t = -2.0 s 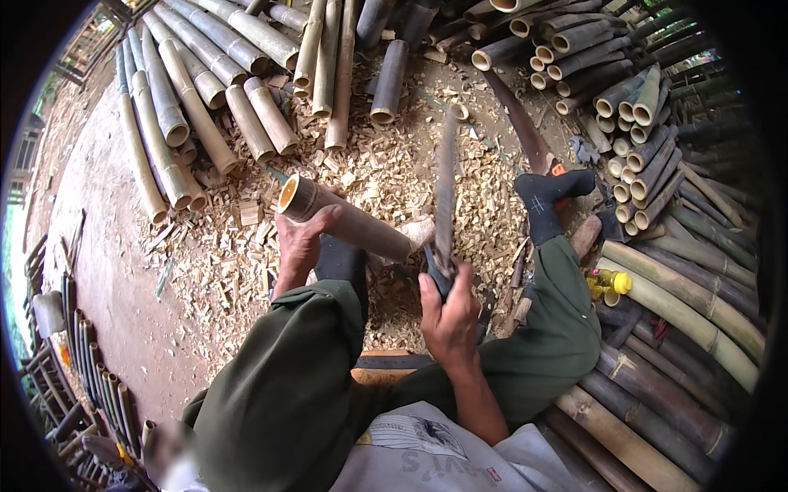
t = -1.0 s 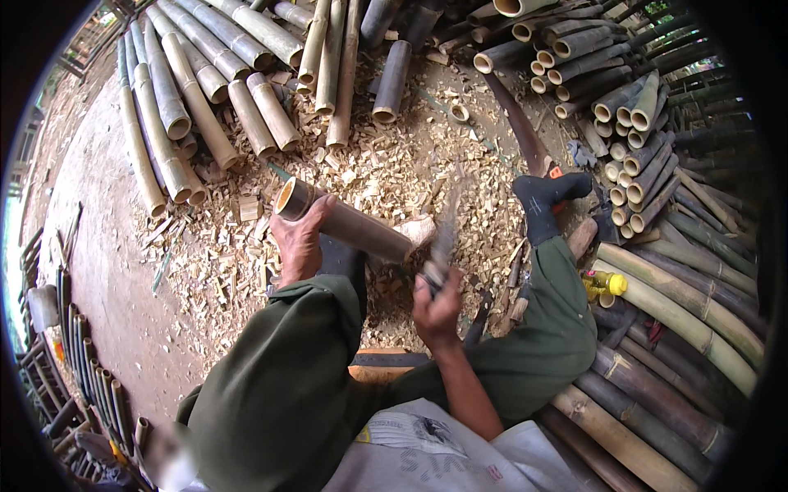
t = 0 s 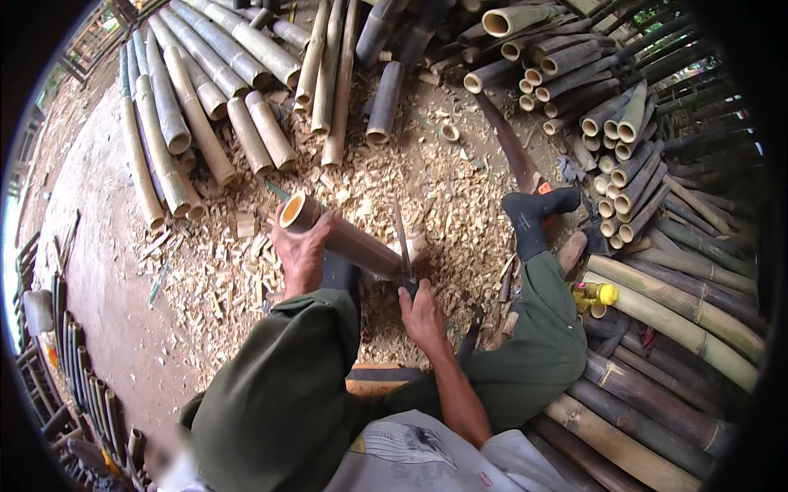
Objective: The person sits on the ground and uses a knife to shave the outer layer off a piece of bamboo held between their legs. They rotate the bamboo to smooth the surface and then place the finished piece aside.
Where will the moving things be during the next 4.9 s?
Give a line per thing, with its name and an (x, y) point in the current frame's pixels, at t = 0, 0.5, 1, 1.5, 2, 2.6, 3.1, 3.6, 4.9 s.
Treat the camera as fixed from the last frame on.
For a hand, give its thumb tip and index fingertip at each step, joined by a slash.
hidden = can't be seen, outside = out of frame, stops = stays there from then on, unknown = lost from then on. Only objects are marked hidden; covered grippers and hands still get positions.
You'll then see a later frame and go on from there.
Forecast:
long knife with black handle: (403, 246) (403, 238) (398, 235) (411, 228) (426, 218) (446, 252) (411, 257) (403, 250) (440, 221)
left hand: (330, 203)/(294, 188) (327, 210)/(302, 193) (307, 208)/(294, 200) (310, 213)/(275, 203) (309, 206)/(294, 202) (323, 209)/(301, 191) (321, 226)/(298, 205) (332, 214)/(295, 200) (325, 258)/(312, 216)

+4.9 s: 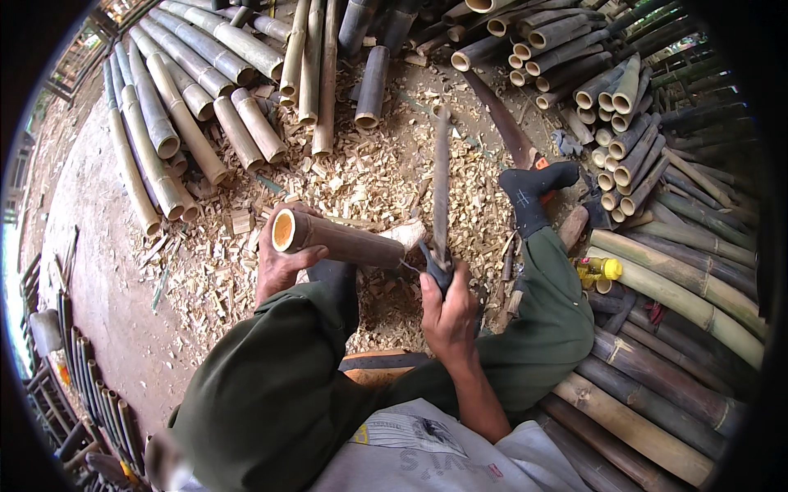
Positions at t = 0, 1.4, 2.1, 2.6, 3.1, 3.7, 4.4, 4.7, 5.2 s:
long knife with black handle: (441, 212) (431, 250) (402, 245) (418, 243) (438, 248) (434, 237) (412, 221) (409, 232) (408, 231)
short brown bamboo tube: (339, 241) (306, 173) (306, 173) (306, 173) (341, 149) (349, 215) (347, 222) stops
left hand: (325, 254)/(310, 213) (302, 289)/(288, 284) (390, 242)/(409, 241) (369, 205)/(358, 182) (328, 184)/(320, 149) (325, 192)/(321, 187) (323, 193)/(309, 193) (328, 192)/(317, 188) (330, 209)/(322, 199)
right hand: (421, 277)/(437, 270) (440, 288)/(422, 266) (422, 282)/(399, 270) (418, 285)/(412, 271) (429, 284)/(431, 270) (421, 286)/(433, 267) (415, 270)/(432, 267) (414, 274)/(429, 265) (416, 277)/(431, 271)

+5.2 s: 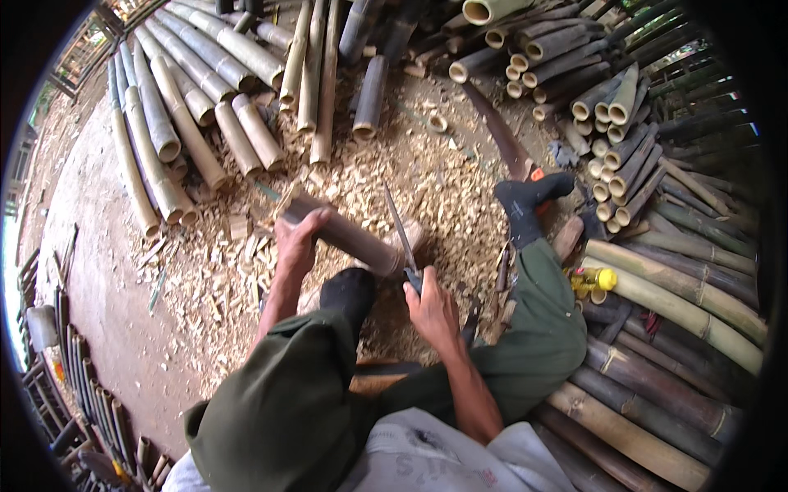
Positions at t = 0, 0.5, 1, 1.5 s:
long knife with black handle: (403, 240) (411, 231) (413, 223) (427, 226)
left hand: (326, 217)/(319, 206) (312, 204)/(301, 201) (317, 210)/(297, 204) (320, 195)/(308, 193)

